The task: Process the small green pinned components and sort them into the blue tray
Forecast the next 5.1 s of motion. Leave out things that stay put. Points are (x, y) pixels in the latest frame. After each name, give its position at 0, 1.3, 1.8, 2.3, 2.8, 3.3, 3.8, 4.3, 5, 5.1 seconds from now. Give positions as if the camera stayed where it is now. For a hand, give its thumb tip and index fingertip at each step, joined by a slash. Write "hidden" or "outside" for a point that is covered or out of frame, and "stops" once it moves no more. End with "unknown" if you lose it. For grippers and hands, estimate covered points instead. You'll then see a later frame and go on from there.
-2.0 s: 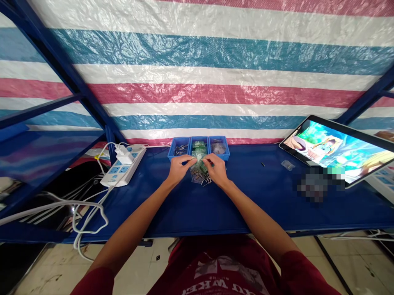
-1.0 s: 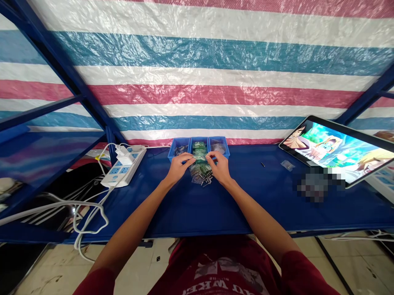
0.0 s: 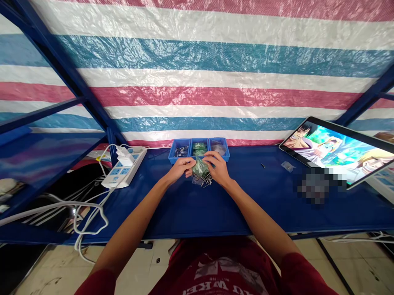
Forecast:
green component in clear packet: (199, 166) (199, 161) (197, 151) hidden hidden hidden hidden hidden hidden hidden
left hand: (197, 163)/(192, 168) (195, 161)/(194, 162) (200, 155)/(200, 151) (198, 170)/(199, 167) (197, 173)/(198, 167) (196, 163)/(194, 164) (198, 163)/(196, 162) stops
right hand: (206, 161)/(200, 160) (206, 161)/(203, 163) (212, 156)/(207, 156) (209, 164)/(208, 164) (204, 170)/(205, 172) (199, 166)/(199, 168) (204, 162)/(197, 158) (202, 163)/(200, 166) stops

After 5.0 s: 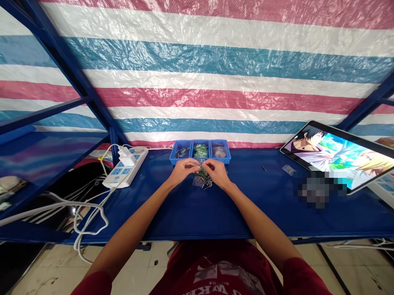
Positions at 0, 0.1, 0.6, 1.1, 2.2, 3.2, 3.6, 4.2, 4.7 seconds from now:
small clear plastic bag: (201, 164) (201, 164) (200, 163) (200, 163) (216, 161) (208, 169) (199, 166) (201, 162) (200, 162)
small metal pin: hidden hidden hidden hidden hidden (200, 182) (197, 166) (198, 162) hidden
left hand: (200, 168)/(198, 165) (200, 167)/(198, 163) (197, 162)/(198, 160) (198, 164)/(197, 166) (201, 172)/(198, 172) (201, 184)/(197, 186) (197, 166)/(196, 169) (197, 163)/(196, 163) (196, 163)/(195, 168)
right hand: (203, 164)/(202, 169) (203, 164)/(202, 168) (204, 164)/(201, 165) (205, 163)/(199, 161) (214, 160)/(213, 161) (207, 171)/(208, 172) (202, 167)/(201, 167) (206, 161)/(205, 164) (204, 163)/(203, 163)

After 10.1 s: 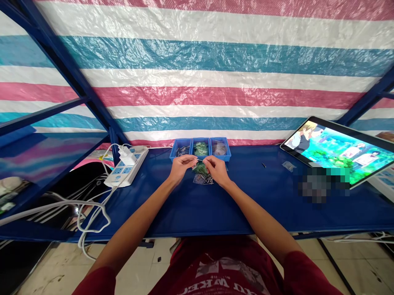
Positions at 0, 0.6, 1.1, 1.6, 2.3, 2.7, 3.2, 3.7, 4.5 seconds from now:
left hand: (198, 161)/(197, 159) (198, 161)/(199, 160) (198, 161)/(197, 156) (198, 161)/(197, 161) (196, 159)/(196, 163) (197, 159)/(198, 161) (197, 160)/(198, 157) (197, 161)/(198, 160) (197, 170)/(198, 167)

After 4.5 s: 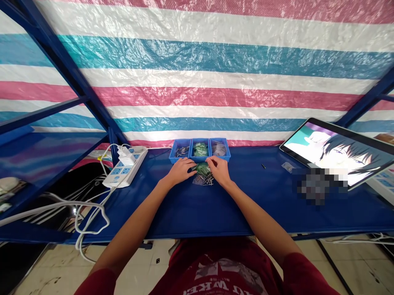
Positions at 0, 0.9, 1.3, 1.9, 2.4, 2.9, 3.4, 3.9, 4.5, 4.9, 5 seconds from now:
green component in clear packet: hidden (197, 168) (198, 164) (200, 160) (198, 163) stops
left hand: (197, 171)/(197, 167) (196, 167)/(196, 169) (193, 162)/(195, 161) (196, 161)/(195, 159) (193, 157)/(197, 159) (198, 163)/(197, 164) (194, 161)/(192, 168) (195, 159)/(197, 156) (196, 161)/(193, 153) (195, 159)/(198, 161) (196, 161)/(199, 162)
right hand: (208, 159)/(205, 164) (207, 159)/(205, 164) (201, 164)/(199, 165) (207, 160)/(201, 153) (203, 163)/(201, 163) (204, 161)/(203, 164) (205, 161)/(200, 155) (205, 161)/(203, 163) (207, 160)/(201, 153) (203, 163)/(199, 161) (204, 162)/(201, 162)

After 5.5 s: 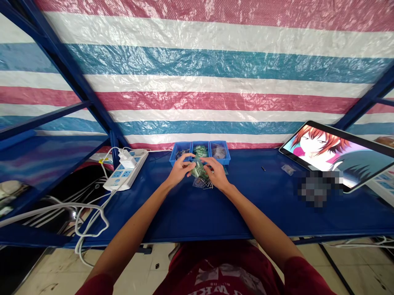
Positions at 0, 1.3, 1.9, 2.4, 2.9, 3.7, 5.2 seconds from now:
green component in clear packet: (198, 168) (199, 165) (196, 144) hidden hidden hidden hidden
small clear plastic bag: hidden hidden hidden hidden (207, 171) (203, 164) (201, 168)
left hand: (197, 164)/(196, 159) (200, 170)/(200, 168) (199, 143)/(198, 143) (199, 160)/(202, 160) (197, 168)/(200, 169) (200, 164)/(200, 159) (192, 158)/(195, 159)
right hand: (204, 165)/(198, 162) (203, 165)/(203, 170) (212, 160)/(208, 160) (211, 166)/(209, 165) (206, 172)/(208, 171) (207, 161)/(205, 166) (203, 166)/(203, 170)

